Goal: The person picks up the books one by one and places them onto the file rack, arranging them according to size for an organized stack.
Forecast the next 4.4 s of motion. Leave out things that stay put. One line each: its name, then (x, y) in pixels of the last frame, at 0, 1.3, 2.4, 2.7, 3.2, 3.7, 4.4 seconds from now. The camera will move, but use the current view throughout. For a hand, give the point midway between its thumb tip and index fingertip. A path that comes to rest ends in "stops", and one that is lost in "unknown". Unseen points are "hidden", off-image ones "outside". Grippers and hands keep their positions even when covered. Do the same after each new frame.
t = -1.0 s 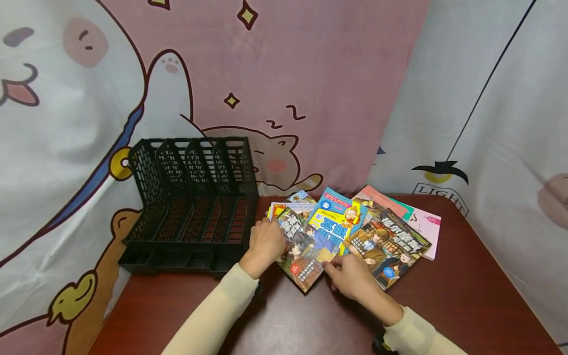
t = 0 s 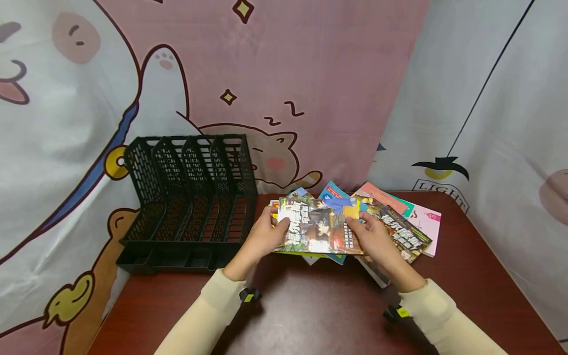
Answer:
detective comic book with green cover and red badge: (318, 227) (313, 241) (304, 228) (302, 231) (277, 220) (250, 207) (215, 192)
left hand: (287, 216) (297, 203) (298, 200) (298, 207) (273, 195) (242, 185) (201, 172)
right hand: (350, 217) (332, 229) (330, 223) (321, 233) (311, 248) (278, 248) (244, 222)

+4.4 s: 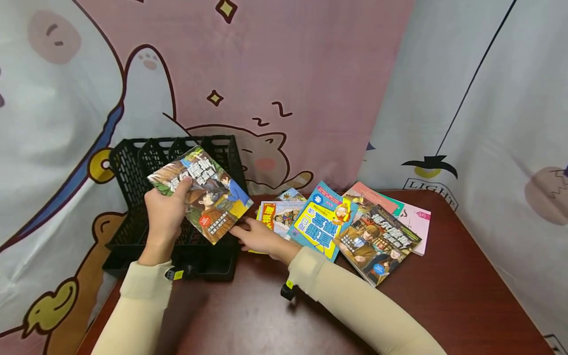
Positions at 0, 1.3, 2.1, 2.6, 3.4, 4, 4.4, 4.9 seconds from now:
detective comic book with green cover and red badge: (202, 194) (208, 183) (225, 183) (231, 182) (233, 180) (230, 178) (219, 187) (219, 187)
left hand: (187, 174) (205, 173) (231, 182) (235, 181) (237, 179) (234, 175) (260, 188) (308, 217)
right hand: (233, 224) (236, 222) (235, 225) (233, 234) (233, 234) (243, 233) (274, 233) (330, 225)

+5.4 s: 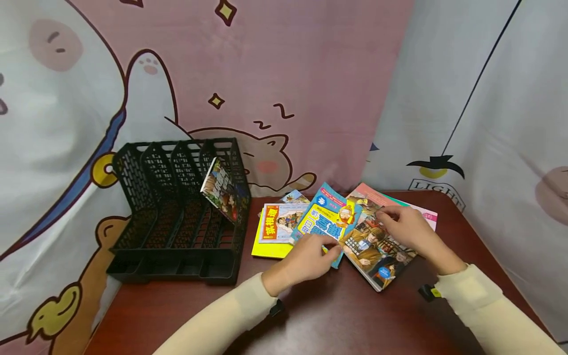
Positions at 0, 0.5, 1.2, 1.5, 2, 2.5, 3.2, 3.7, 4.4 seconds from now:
detective comic book with dark cover and blue badge: (380, 248) (378, 250) (378, 249) (380, 249) (372, 233) (329, 213) (309, 219) (315, 239) (315, 217)
left hand: (345, 248) (355, 277) (359, 270) (361, 268) (344, 238) (298, 208) (280, 211) (296, 234) (304, 213)
right hand: (380, 216) (397, 229) (401, 220) (405, 219) (400, 210) (365, 197) (345, 198) (335, 202) (339, 190)

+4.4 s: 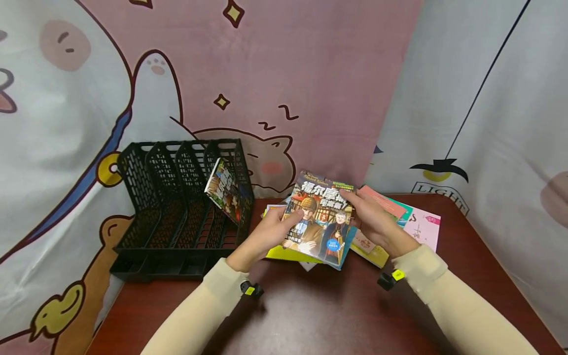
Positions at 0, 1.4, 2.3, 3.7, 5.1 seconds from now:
detective comic book with dark cover and blue badge: (319, 218) (304, 226) (273, 215) (205, 187) (190, 172)
left hand: (308, 214) (285, 199) (259, 186) (181, 164) (170, 155)
right hand: (342, 192) (324, 215) (313, 228) (244, 237) (238, 239)

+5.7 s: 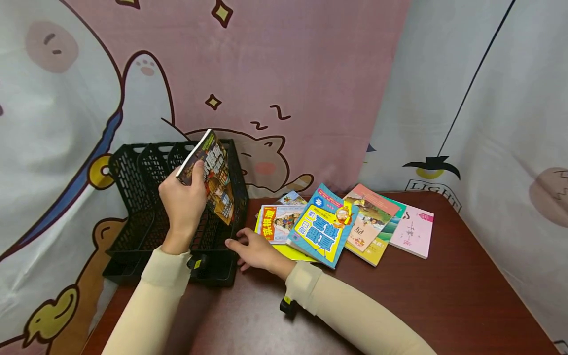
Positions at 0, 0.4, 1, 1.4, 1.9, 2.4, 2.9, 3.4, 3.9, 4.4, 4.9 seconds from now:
detective comic book with dark cover and blue badge: (211, 176) (199, 174) (216, 179) (217, 182) (224, 186) (224, 183) (222, 183) (220, 174) (220, 193) stops
left hand: (200, 167) (186, 164) (206, 174) (205, 176) (221, 181) (227, 187) (226, 189) (235, 182) (264, 201) (292, 227) (298, 251)
right hand: (232, 240) (232, 241) (232, 241) (232, 241) (232, 242) (233, 240) (233, 240) (233, 242) (252, 241) (313, 214) (339, 195)

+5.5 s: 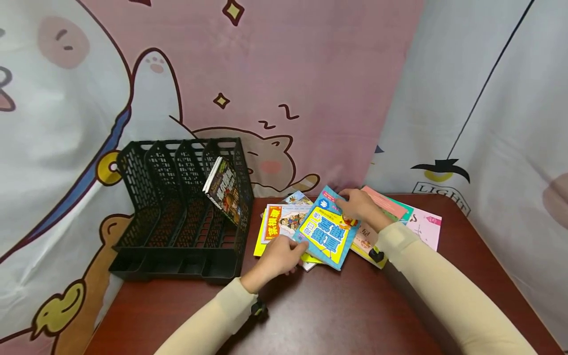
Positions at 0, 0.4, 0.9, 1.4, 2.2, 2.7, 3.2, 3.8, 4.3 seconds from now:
blue and yellow workbook: (328, 229) (331, 231) (331, 232) (322, 225) (304, 234) (306, 240) (307, 242) (303, 242) (305, 216)
left hand: (307, 255) (307, 255) (308, 255) (296, 235) (276, 218) (283, 210) (293, 207) (286, 206) (279, 188)
right hand: (340, 196) (342, 201) (350, 202) (347, 197) (335, 217) (334, 219) (323, 228) (319, 229) (326, 213)

